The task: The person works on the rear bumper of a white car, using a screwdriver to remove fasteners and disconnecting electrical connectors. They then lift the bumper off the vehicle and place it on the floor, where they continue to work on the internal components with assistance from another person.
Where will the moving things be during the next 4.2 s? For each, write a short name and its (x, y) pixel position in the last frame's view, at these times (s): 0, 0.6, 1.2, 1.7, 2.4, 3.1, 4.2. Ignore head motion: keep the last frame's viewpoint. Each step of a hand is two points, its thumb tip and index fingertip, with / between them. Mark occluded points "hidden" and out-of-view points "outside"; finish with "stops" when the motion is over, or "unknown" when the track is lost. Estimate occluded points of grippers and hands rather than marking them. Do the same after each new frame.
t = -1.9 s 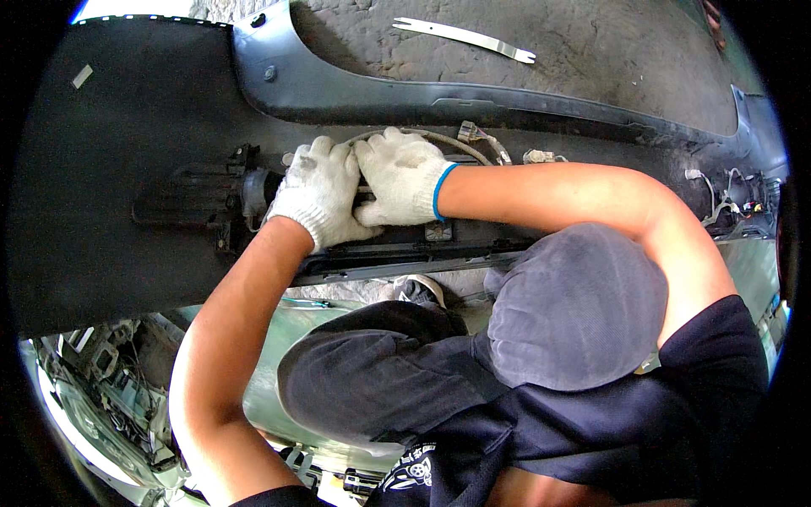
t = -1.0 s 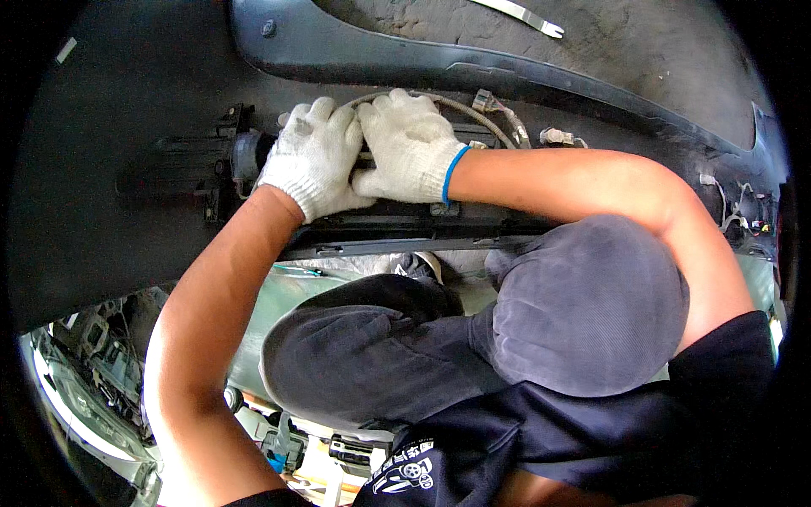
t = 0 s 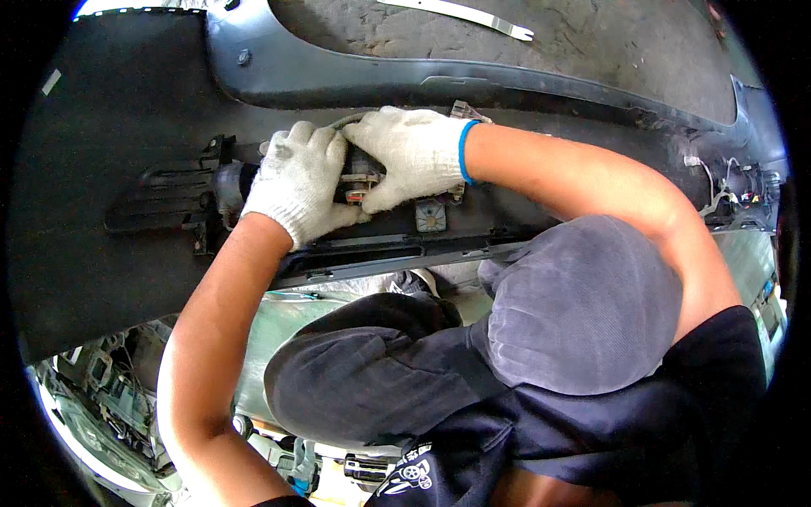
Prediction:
left hand: (351, 209)/(336, 136) (353, 215)/(333, 140) (345, 211)/(334, 141) (352, 216)/(338, 137) (363, 206)/(337, 137) (349, 196)/(333, 139) (356, 196)/(323, 197)
right hand: (372, 198)/(362, 142) (364, 209)/(362, 144) (358, 204)/(362, 154) (366, 198)/(366, 146) (381, 206)/(369, 142) (377, 198)/(356, 128) (374, 149)/(379, 127)

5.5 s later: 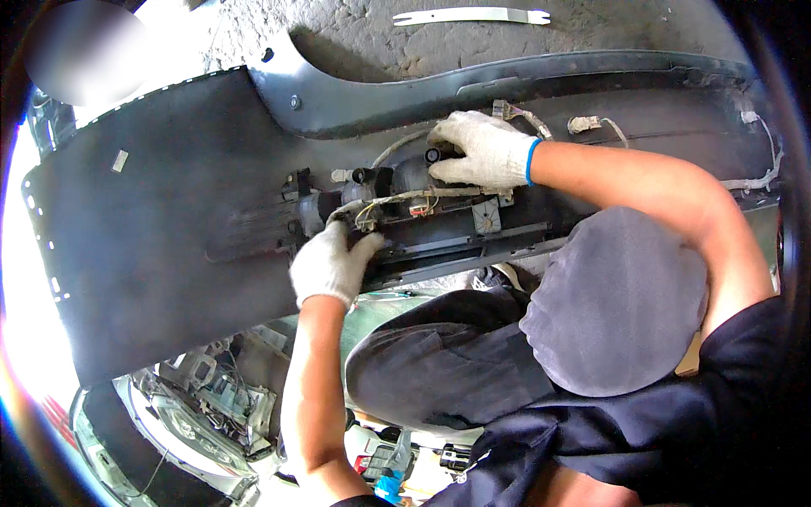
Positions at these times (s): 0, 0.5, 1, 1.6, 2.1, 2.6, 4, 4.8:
small white wiring harness plug: hidden hidden hidden (510, 160) (512, 148) (517, 174) (512, 199) (510, 205)
left hand: (369, 233)/(341, 241) (329, 241)/(304, 249) (320, 241)/(304, 248) (292, 332)/(286, 317) (468, 205)/(461, 177) (475, 202)/(476, 186) (491, 213)/(488, 191) (480, 214)/(496, 191)
right hand: (438, 172)/(439, 142) (437, 172)/(437, 142) (438, 172)/(438, 145) (528, 118)/(523, 102) (533, 165)/(517, 141) (533, 183)/(522, 166) (521, 214)/(516, 189) (517, 223)/(513, 195)

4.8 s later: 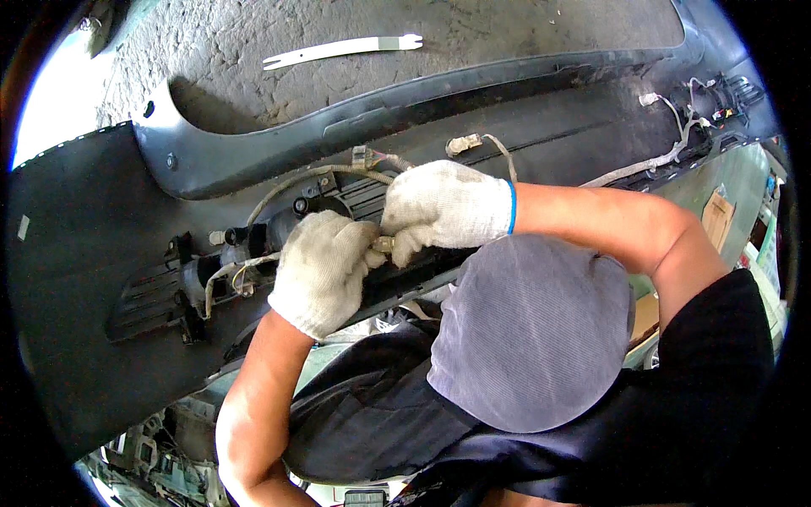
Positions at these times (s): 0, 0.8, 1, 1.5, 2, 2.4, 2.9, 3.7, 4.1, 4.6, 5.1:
beige lamp wiring socket connector: (381, 245) (376, 246) (379, 233) (375, 231) (370, 235) (376, 233) (373, 230) (374, 230) (380, 228) (373, 225) (389, 218)
small white wiring harness plug: (390, 243) (389, 234) (389, 231) (385, 229) (379, 234) (384, 234) (381, 230) (382, 231) (388, 229) (380, 228) (398, 222)
left hand: (359, 258)/(372, 233) (364, 256)/(370, 238) (361, 248)/(360, 227) (245, 276)/(237, 249) (214, 384)/(210, 376) (295, 301)/(282, 291) (250, 314)/(256, 295) (251, 314)/(256, 299) (250, 315)/(256, 302) (247, 309)/(257, 302) (258, 331)/(265, 324)
right hand: (400, 261)/(392, 232) (395, 261)/(388, 237) (407, 237)/(390, 216) (395, 234)/(377, 218) (391, 242)/(390, 222) (393, 238)/(397, 219) (393, 240)/(395, 219) (387, 235)/(391, 214) (393, 231)/(397, 213) (382, 222)/(384, 194) (451, 172)/(458, 155)

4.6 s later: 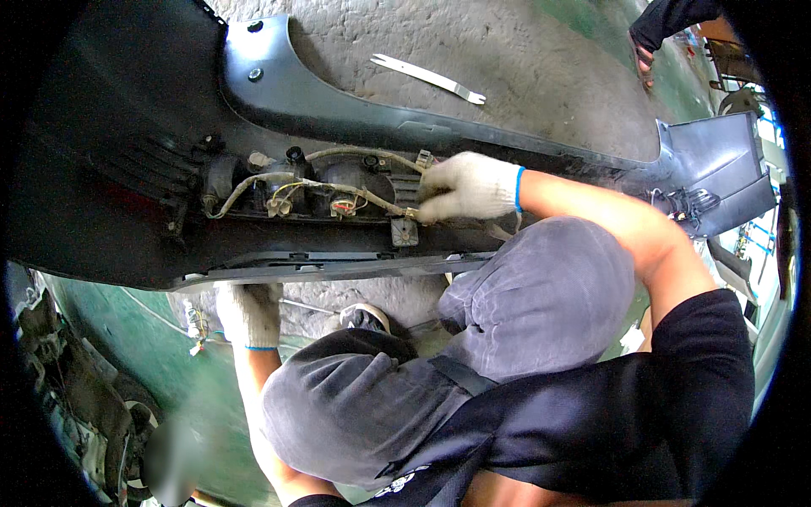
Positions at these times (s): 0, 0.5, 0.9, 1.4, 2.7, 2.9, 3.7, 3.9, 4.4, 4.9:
white rear bumper with black inner side: (532, 167) (532, 167) (532, 167) (532, 167) (532, 167) (572, 190) (556, 180) (573, 212) (569, 213) (592, 203)
small white wiring harness plug: (418, 215) (436, 214) (436, 214) (436, 214) hidden hidden hidden hidden hidden hidden
left hand: (231, 258)/(243, 256) (217, 298)/(225, 296) (281, 286)/(271, 295) (259, 317)/(244, 322) unknown
right hand: (427, 208)/(427, 192) (486, 191)/(487, 185) (447, 193)/(450, 178) (460, 188)/(463, 176) (628, 415)/(619, 412) outside/(593, 506) unknown

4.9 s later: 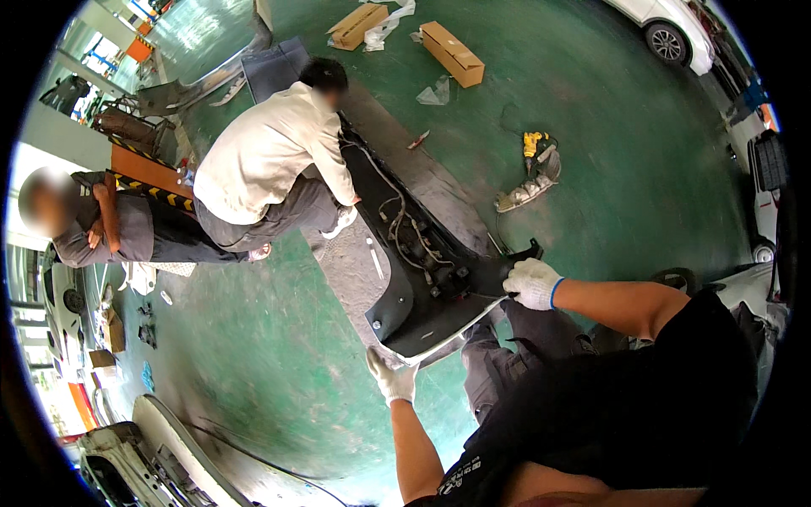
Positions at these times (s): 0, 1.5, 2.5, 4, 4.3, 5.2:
white rear bumper with black inner side: (378, 190) (348, 184) (338, 152) (321, 34) (332, 3) outside
left hand: (415, 359)/(377, 347) (613, 242)/(600, 239) (451, 211)/(466, 235) (392, 159)/(395, 170) (421, 68)/(416, 77) outside/(410, 3)
right hand: (518, 299)/(516, 293) (627, 240)/(615, 201) (642, 231)/(648, 211) (484, 3)/(487, 2) outside outside

